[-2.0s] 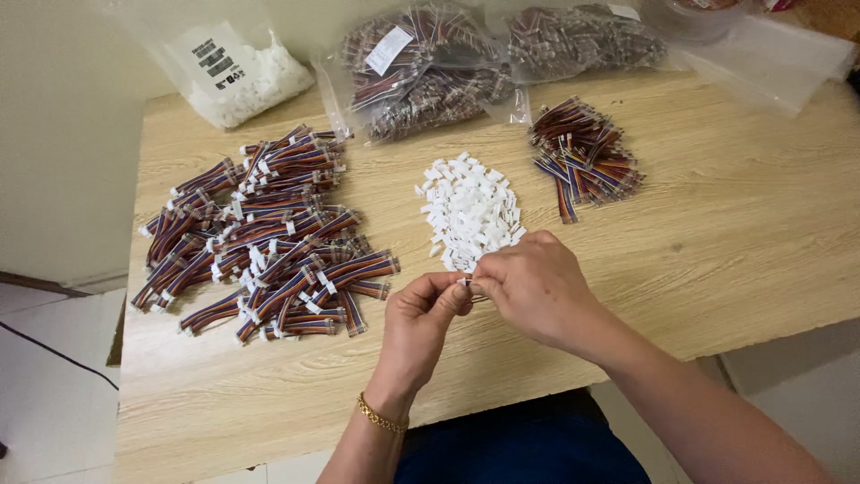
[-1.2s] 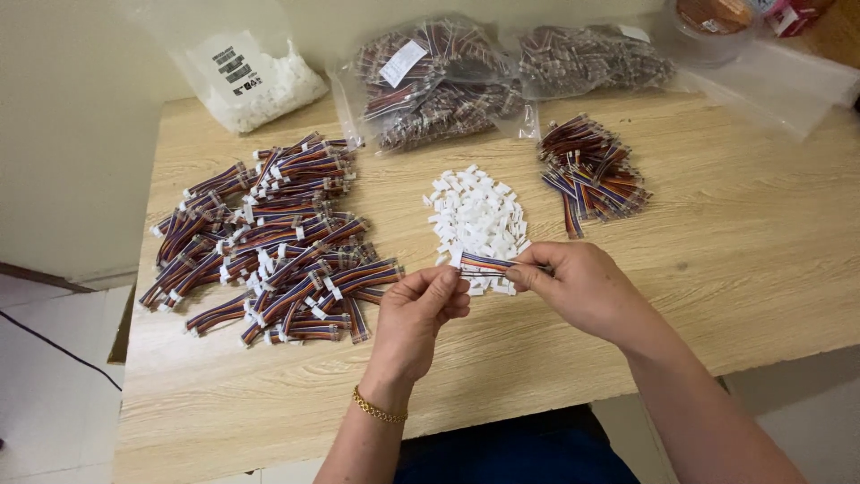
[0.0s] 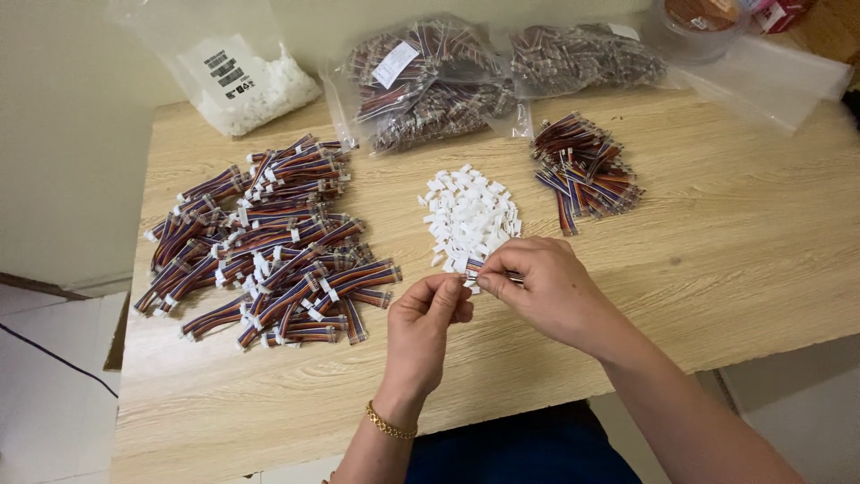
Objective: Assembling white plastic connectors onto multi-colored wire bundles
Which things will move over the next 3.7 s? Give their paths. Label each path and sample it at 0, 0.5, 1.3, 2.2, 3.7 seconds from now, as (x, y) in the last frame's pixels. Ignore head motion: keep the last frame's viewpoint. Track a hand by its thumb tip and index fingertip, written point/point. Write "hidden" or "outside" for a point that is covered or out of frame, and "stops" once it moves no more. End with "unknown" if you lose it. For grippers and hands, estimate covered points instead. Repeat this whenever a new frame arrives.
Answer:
right hand: (482, 279)/(484, 284) (480, 286)/(483, 289) (481, 309)/(491, 324) (487, 297)/(497, 305) (480, 292)/(485, 299)

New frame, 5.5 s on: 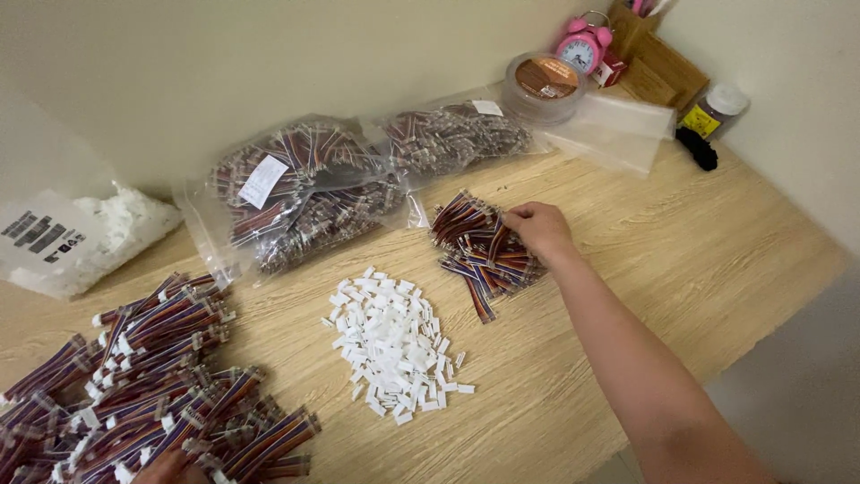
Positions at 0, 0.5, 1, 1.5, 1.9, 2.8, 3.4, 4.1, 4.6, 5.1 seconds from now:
multi-colored wire bundle: (499, 239) (518, 258) (480, 353) (439, 470) (454, 469) (442, 455) (437, 458) (442, 433) (441, 462) (436, 460)
right hand: (503, 219)/(510, 216) (527, 231)/(523, 227) (512, 332)/(502, 316) (450, 454)/(445, 435) (465, 461)/(462, 438) (453, 439)/(449, 419) (449, 437)/(446, 417) (467, 414)/(458, 376) (445, 469)/(441, 445) (440, 454)/(454, 445)

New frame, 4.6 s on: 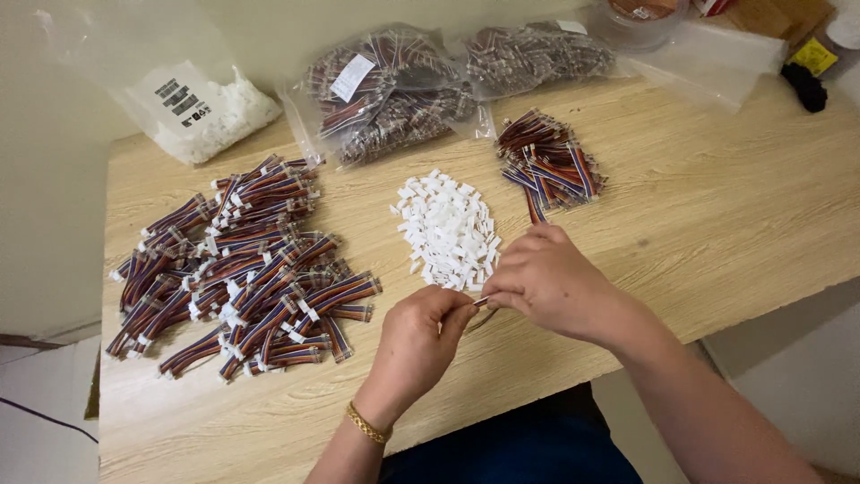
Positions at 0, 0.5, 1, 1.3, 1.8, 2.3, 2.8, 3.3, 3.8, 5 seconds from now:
multi-colored wire bundle: (482, 304) (479, 300) (473, 283) (473, 284) (474, 289) (472, 290) (471, 296) (464, 306) (466, 286) (472, 303)
left hand: (473, 309)/(475, 312) (459, 301)/(460, 301) (452, 281)/(458, 272) (471, 288)/(466, 281) (467, 284)/(467, 284) (464, 282)/(466, 279) (462, 288)/(468, 289) (456, 298)/(458, 296) (426, 276)/(416, 269) (445, 298)/(445, 285)
right hand: (485, 310)/(483, 298) (482, 295)/(495, 296) (478, 282)/(478, 286) (473, 286)/(469, 291) (476, 287)/(473, 295) (475, 289)/(475, 297) (469, 295)/(461, 297) (465, 305)/(467, 311) (469, 280)/(471, 289) (479, 302)/(479, 311)

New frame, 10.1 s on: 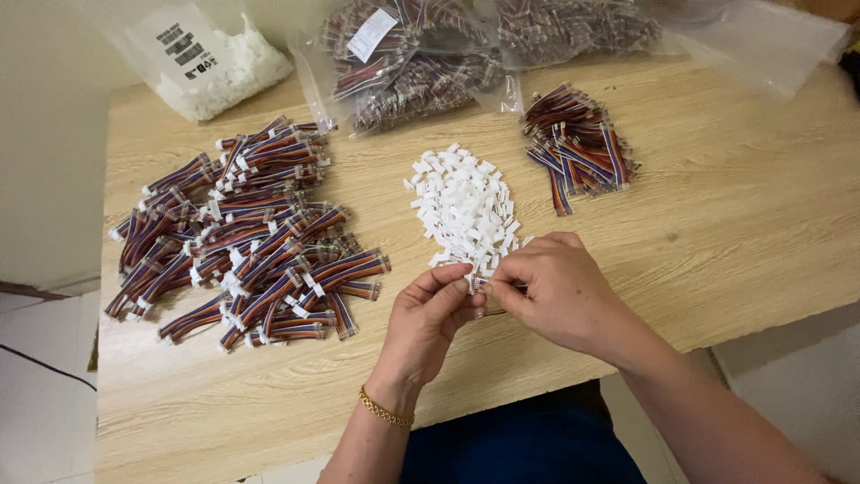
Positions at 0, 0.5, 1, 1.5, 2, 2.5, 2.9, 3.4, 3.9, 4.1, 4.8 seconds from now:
multi-colored wire bundle: (484, 288) (482, 285) (482, 283) (482, 280) (486, 275) (485, 272) (485, 273) (485, 263) (483, 254) stops
white plastic connector: (470, 284) (469, 280) (469, 279) (469, 276) (473, 272) (471, 270) (473, 271) (473, 261) (467, 252) stops
left hand: (465, 286)/(468, 269) (462, 285)/(465, 268) (462, 286)/(465, 269) (463, 280)/(467, 263) (467, 276)/(470, 260) (465, 274)/(468, 257) (465, 275)/(470, 259) (467, 265)/(471, 249) (461, 254)/(463, 238) (455, 252)/(459, 236) (459, 250)/(466, 239)
right hand: (497, 286)/(502, 296) (494, 283)/(502, 289) (493, 280)/(498, 295) (493, 276)/(500, 286) (492, 274)/(504, 282) (492, 266)/(508, 275) (493, 271)/(503, 278) (495, 263)/(507, 269) (489, 245)/(490, 259) (483, 247)/(488, 253) (487, 245)/(491, 260)

